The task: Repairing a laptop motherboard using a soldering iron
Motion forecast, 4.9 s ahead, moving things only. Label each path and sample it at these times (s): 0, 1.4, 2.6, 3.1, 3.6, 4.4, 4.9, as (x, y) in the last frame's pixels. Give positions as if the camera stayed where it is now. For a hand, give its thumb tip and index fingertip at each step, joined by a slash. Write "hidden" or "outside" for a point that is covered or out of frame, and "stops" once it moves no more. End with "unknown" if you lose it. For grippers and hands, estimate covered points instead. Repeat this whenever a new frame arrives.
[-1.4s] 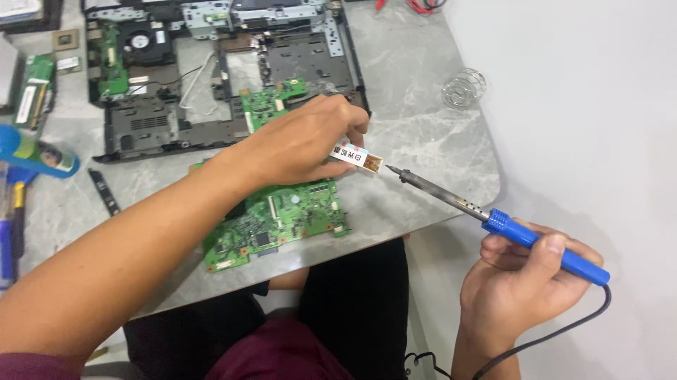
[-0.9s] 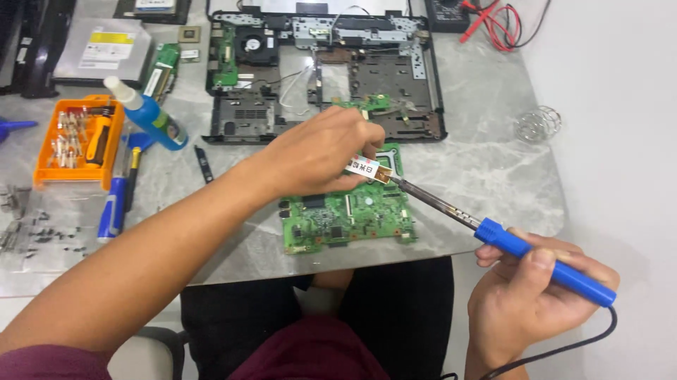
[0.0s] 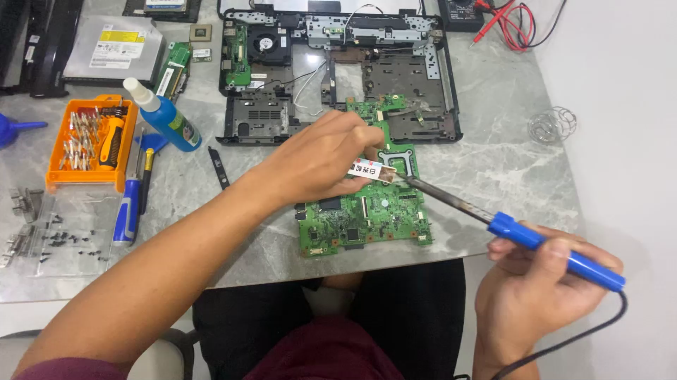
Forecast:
blue-handled soldering iron: (504, 226) (599, 270) (417, 276) (411, 276) stops
small white rosin flux box: (371, 171) (490, 190) stops
left hand: (367, 177)/(377, 143) (381, 127)/(393, 106) (289, 147)/(292, 123) stops
right hand: (561, 240)/(568, 251) (665, 303)/(647, 314) (420, 313)/(433, 310) (415, 312)/(427, 308) (415, 314)/(428, 310) (418, 313)/(430, 310) (413, 313)/(424, 306)

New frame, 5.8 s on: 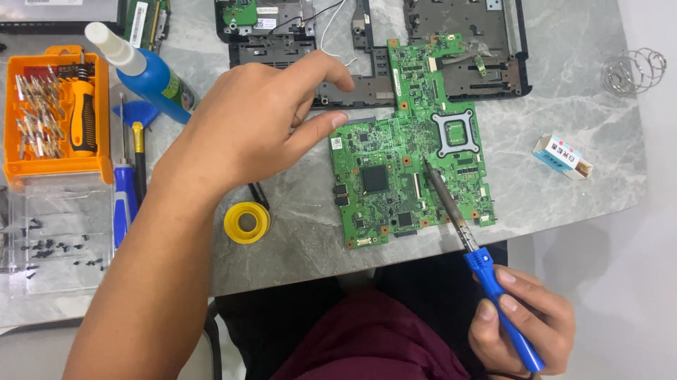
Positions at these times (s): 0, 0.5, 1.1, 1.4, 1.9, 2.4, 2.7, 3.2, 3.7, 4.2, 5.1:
left hand: (337, 118)/(341, 85) (339, 120)/(343, 87) (339, 120)/(343, 88) (339, 120)/(343, 88) (343, 171)/(350, 117) (338, 174)/(347, 121) (342, 175)/(347, 126) (340, 174)/(347, 128) (345, 168)/(349, 117) stops
right hand: (487, 304)/(505, 302) (486, 303)/(501, 301) (484, 303)/(500, 301) (488, 303)/(501, 301) (498, 301)/(515, 299) (494, 301)/(505, 300) (500, 302)/(509, 300) (474, 299)/(489, 301) (494, 304)/(507, 301) (486, 298)/(498, 298) (483, 298)/(496, 297)

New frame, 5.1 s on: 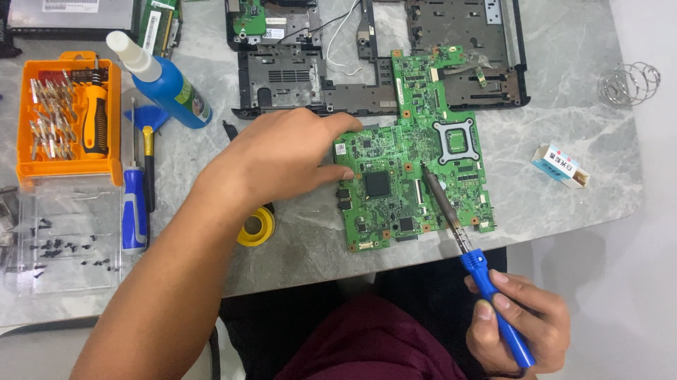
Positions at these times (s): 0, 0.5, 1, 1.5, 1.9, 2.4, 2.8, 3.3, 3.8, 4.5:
right hand: (484, 303)/(497, 302) (486, 310)/(500, 307) (485, 302)/(499, 302) (483, 302)/(497, 303) (485, 305)/(500, 307) (493, 301)/(503, 304) (487, 308)/(497, 309) (485, 302)/(499, 304) (488, 300)/(500, 304) (466, 304)/(480, 307)

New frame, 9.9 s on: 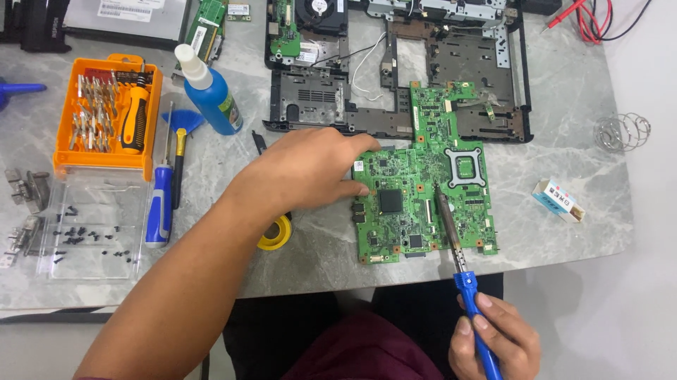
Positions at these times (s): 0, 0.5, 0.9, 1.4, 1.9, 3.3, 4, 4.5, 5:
blue-handled soldering iron: (465, 282) (464, 283) (466, 284) (465, 282) (471, 286) (485, 286) (472, 286) stops
right hand: (462, 318)/(475, 323) (462, 321)/(474, 325) (464, 321)/(476, 324) (463, 319)/(474, 324) (466, 323)/(480, 328) (482, 322)/(486, 331) (469, 322)/(471, 326) (473, 316)/(482, 324) (475, 316)/(485, 323)

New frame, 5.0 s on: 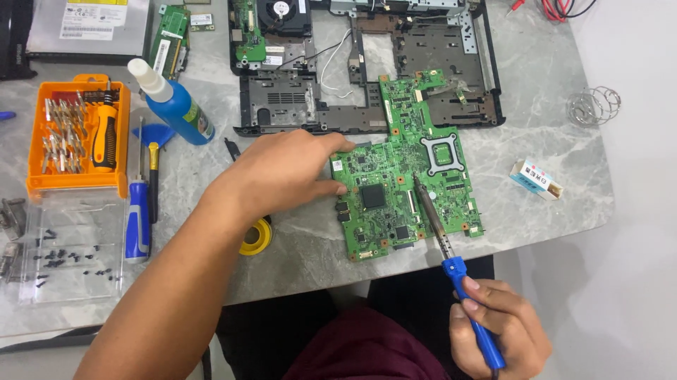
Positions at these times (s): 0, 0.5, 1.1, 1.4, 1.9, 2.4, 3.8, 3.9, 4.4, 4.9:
blue-handled soldering iron: (455, 269) (493, 269) (537, 201) (541, 190) (540, 197) (549, 204) outside outside (614, 245) (652, 286)
green laptop motherboard: (407, 180) (408, 181) (429, 197) (429, 199) (431, 209) (428, 204) (482, 85) (506, 108) (483, 117) (370, 101)
left hand: (340, 192)/(348, 145) (341, 192)/(349, 145) (370, 210)/(369, 141) (402, 274)/(365, 210) (383, 229)/(336, 193) (388, 236)/(363, 185) (297, 280)/(332, 210) (455, 313)/(412, 214) (435, 267)/(429, 223) (332, 211)/(312, 177)
right hand: (457, 302)/(466, 308) (492, 304)/(508, 313) (538, 239)/(538, 235) (552, 219)/(559, 217) (554, 223)/(556, 216) (564, 232)/(565, 227) outside outside (629, 229)/(635, 228) outside

